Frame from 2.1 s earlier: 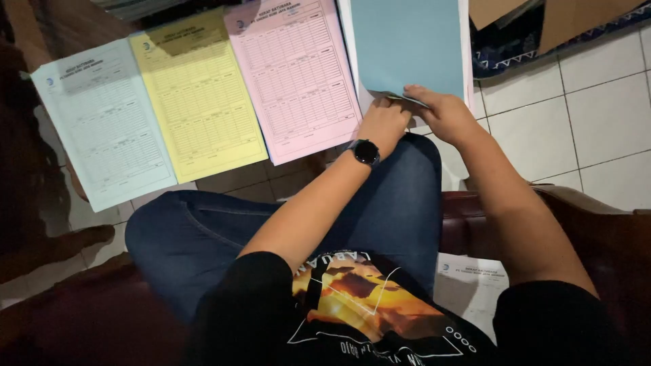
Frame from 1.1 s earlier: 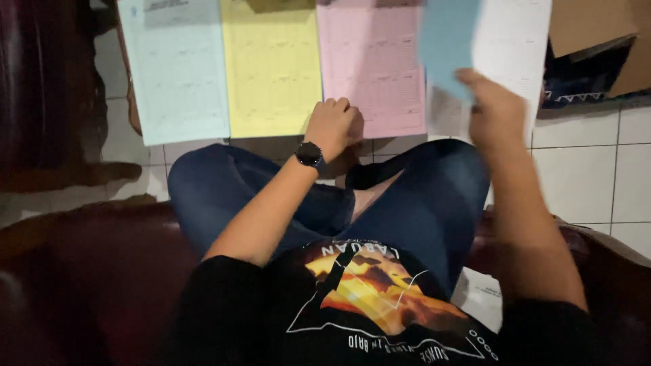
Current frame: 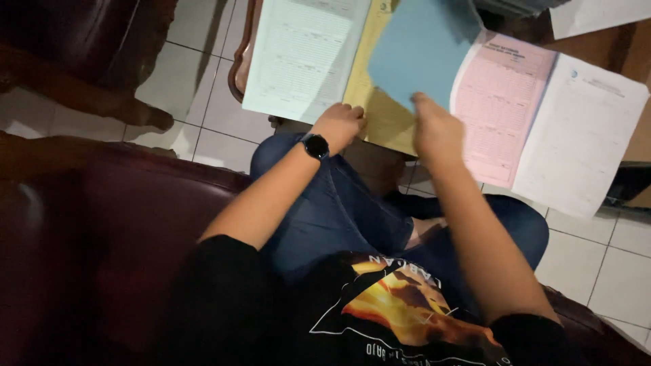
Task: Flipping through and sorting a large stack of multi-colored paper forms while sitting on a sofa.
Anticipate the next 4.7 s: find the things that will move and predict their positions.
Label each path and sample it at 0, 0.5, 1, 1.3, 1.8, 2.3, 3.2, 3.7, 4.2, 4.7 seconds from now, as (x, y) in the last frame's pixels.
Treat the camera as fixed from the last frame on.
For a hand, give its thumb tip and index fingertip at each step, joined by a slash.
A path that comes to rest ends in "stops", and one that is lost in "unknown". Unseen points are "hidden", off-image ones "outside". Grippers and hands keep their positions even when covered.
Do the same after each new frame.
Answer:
bundle of colored forms with blue cover sheet: (427, 49) (405, 59) (307, 33) (302, 52) (466, 75) (611, 145) (494, 99) (491, 99) (421, 60) (398, 56)
left hand: (353, 132)/(357, 127) (366, 115)/(355, 125) (254, 110)/(256, 106) (261, 105)/(257, 105) (436, 160)/(448, 151) (515, 198)/(524, 188) (437, 179)/(435, 166) (460, 164)/(458, 164) (354, 130)/(360, 124) (352, 100)/(344, 109)
right hand: (425, 112)/(415, 96) (377, 139)/(380, 110) (303, 87)/(294, 65) (271, 117)/(282, 90) (524, 128)/(517, 130) (589, 187)/(583, 172) (478, 160)/(472, 149) (461, 169)/(465, 146) (427, 116)/(413, 101) (396, 128)/(395, 115)

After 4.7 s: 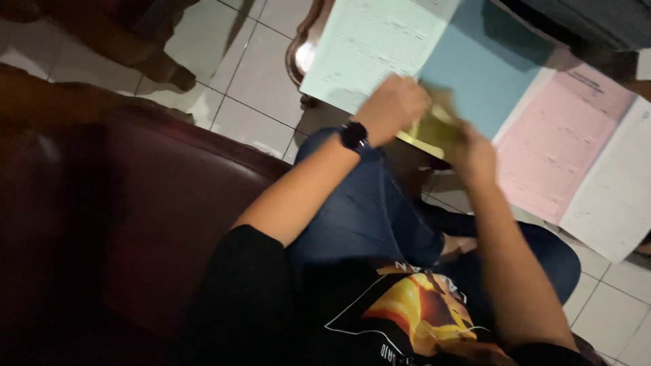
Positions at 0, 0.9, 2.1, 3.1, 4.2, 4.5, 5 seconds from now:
bundle of colored forms with blue cover sheet: (486, 69) (410, 8) (639, 194) outside outside (649, 183) (639, 189)
left hand: (425, 106)/(414, 114) (371, 45)/(376, 19) (562, 228)/(562, 228) (597, 238)/(579, 218) (577, 205)/(578, 193) (568, 206)/(569, 194) (563, 210)/(562, 200)
right hand: (458, 143)/(458, 128) (421, 60)/(410, 70) (586, 240)/(597, 217) (584, 227)/(604, 203) (599, 220)/(609, 204) (598, 225)/(607, 207) (591, 227)/(604, 209)

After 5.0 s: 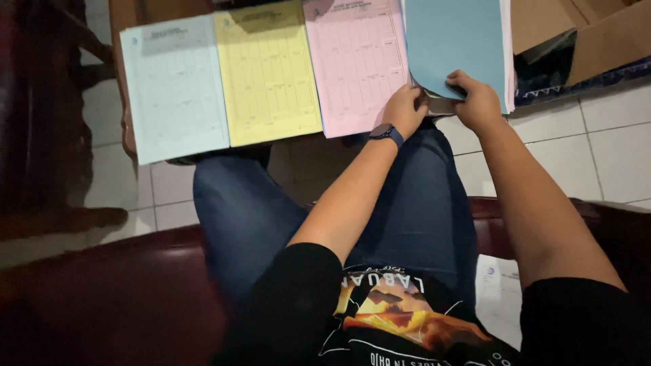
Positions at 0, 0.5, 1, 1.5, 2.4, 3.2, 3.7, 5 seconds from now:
bundle of colored forms with blue cover sheet: (457, 47) (450, 47) (451, 46) (451, 44) (452, 45) (452, 48) (452, 48) (448, 26)
left hand: (428, 106)/(423, 99) (420, 102)/(402, 64) (423, 100)/(409, 84) (421, 99)/(413, 77) (432, 106)/(411, 70) (428, 100)/(412, 71) (439, 106)/(413, 72) (386, 94)/(386, 75)
right hand: (455, 102)/(447, 81) (463, 110)/(441, 85) (457, 105)/(443, 81) (452, 104)/(442, 81) (457, 103)/(443, 83) (460, 107)/(443, 84) (460, 106)/(443, 81) (470, 95)/(458, 74)

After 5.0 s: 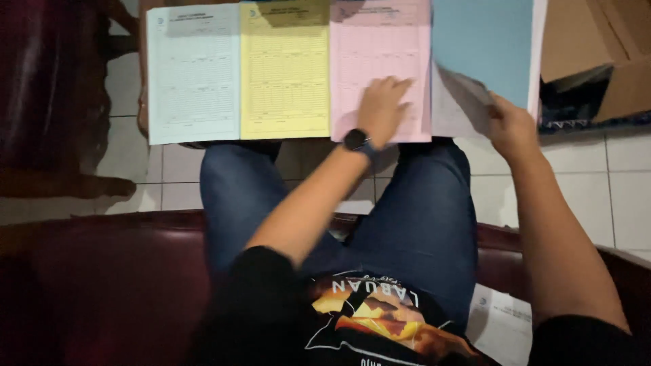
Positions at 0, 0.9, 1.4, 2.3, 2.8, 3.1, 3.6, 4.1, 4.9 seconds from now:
bundle of colored forms with blue cover sheet: (484, 43) (373, 71) (302, 48) (200, 49) (188, 62) (306, 32) (529, 63) (490, 72) (492, 68)
left hand: (410, 105)/(412, 85) (342, 132)/(345, 131) (279, 139)/(269, 119) (194, 144)/(184, 129) (154, 106)/(156, 103) (300, 119)/(301, 104) (446, 151)/(444, 138) (445, 147)/(443, 140) (457, 145)/(454, 137)
right hand: (496, 117)/(487, 94) (383, 136)/(369, 115) (346, 108)/(327, 92) (233, 96)/(214, 82) (206, 122)/(202, 113) (372, 55)/(367, 75) (515, 101)/(507, 88) (490, 137)/(475, 116) (478, 136)/(473, 117)

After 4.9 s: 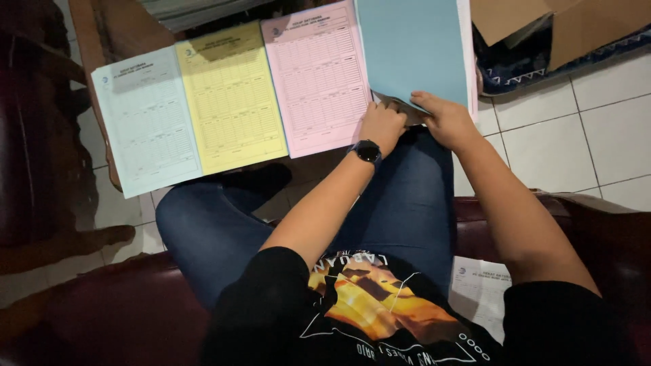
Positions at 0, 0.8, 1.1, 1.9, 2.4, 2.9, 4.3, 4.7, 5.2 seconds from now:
bundle of colored forms with blue cover sheet: (417, 49) (403, 52) (316, 78) (222, 94) (142, 96) (133, 120) (422, 57) (318, 73) (315, 81)
left hand: (404, 128)/(399, 121) (331, 148)/(324, 137) (308, 153)/(303, 156) (230, 161)/(227, 167) (165, 185)/(153, 171) (136, 176)/(133, 181) (395, 106)/(397, 108) (316, 154)/(309, 148) (308, 155)/(304, 151)
right hand: (420, 115)/(411, 98) (418, 110)/(403, 89) (337, 131)/(321, 121) (248, 149)/(234, 139) (188, 140)/(165, 130) (161, 169)/(158, 159) (441, 103)/(431, 89) (337, 123)/(322, 112) (341, 139)/(324, 126)

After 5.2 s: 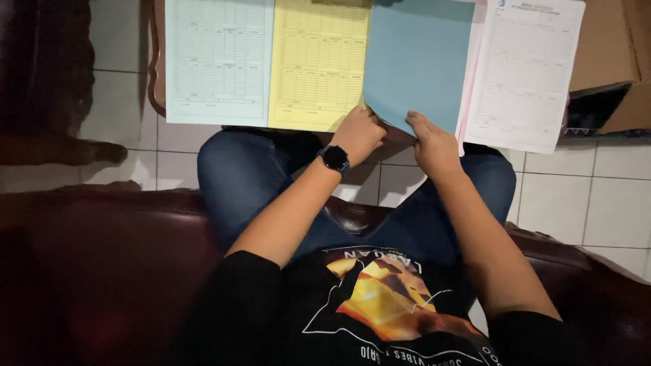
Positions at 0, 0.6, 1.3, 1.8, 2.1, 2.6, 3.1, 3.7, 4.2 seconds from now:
bundle of colored forms with blue cover sheet: (421, 69) (419, 68) (318, 46) (303, 27) (207, 42) (220, 23) outside (523, 74) (521, 77)
left hand: (380, 142)/(377, 137) (390, 128)/(386, 134) (282, 113)/(282, 125) (229, 106)/(216, 96) (195, 119)/(190, 121) (181, 95)/(186, 90) (471, 157)/(479, 152) (468, 149)/(472, 148) (475, 155)/(473, 143)
right hand: (419, 138)/(409, 118) (409, 140)/(411, 120) (331, 121)/(314, 103) (325, 104)/(306, 76) (220, 94)/(209, 88) (234, 90)/(233, 81) outside (518, 139)/(509, 124) (512, 143)/(500, 124)

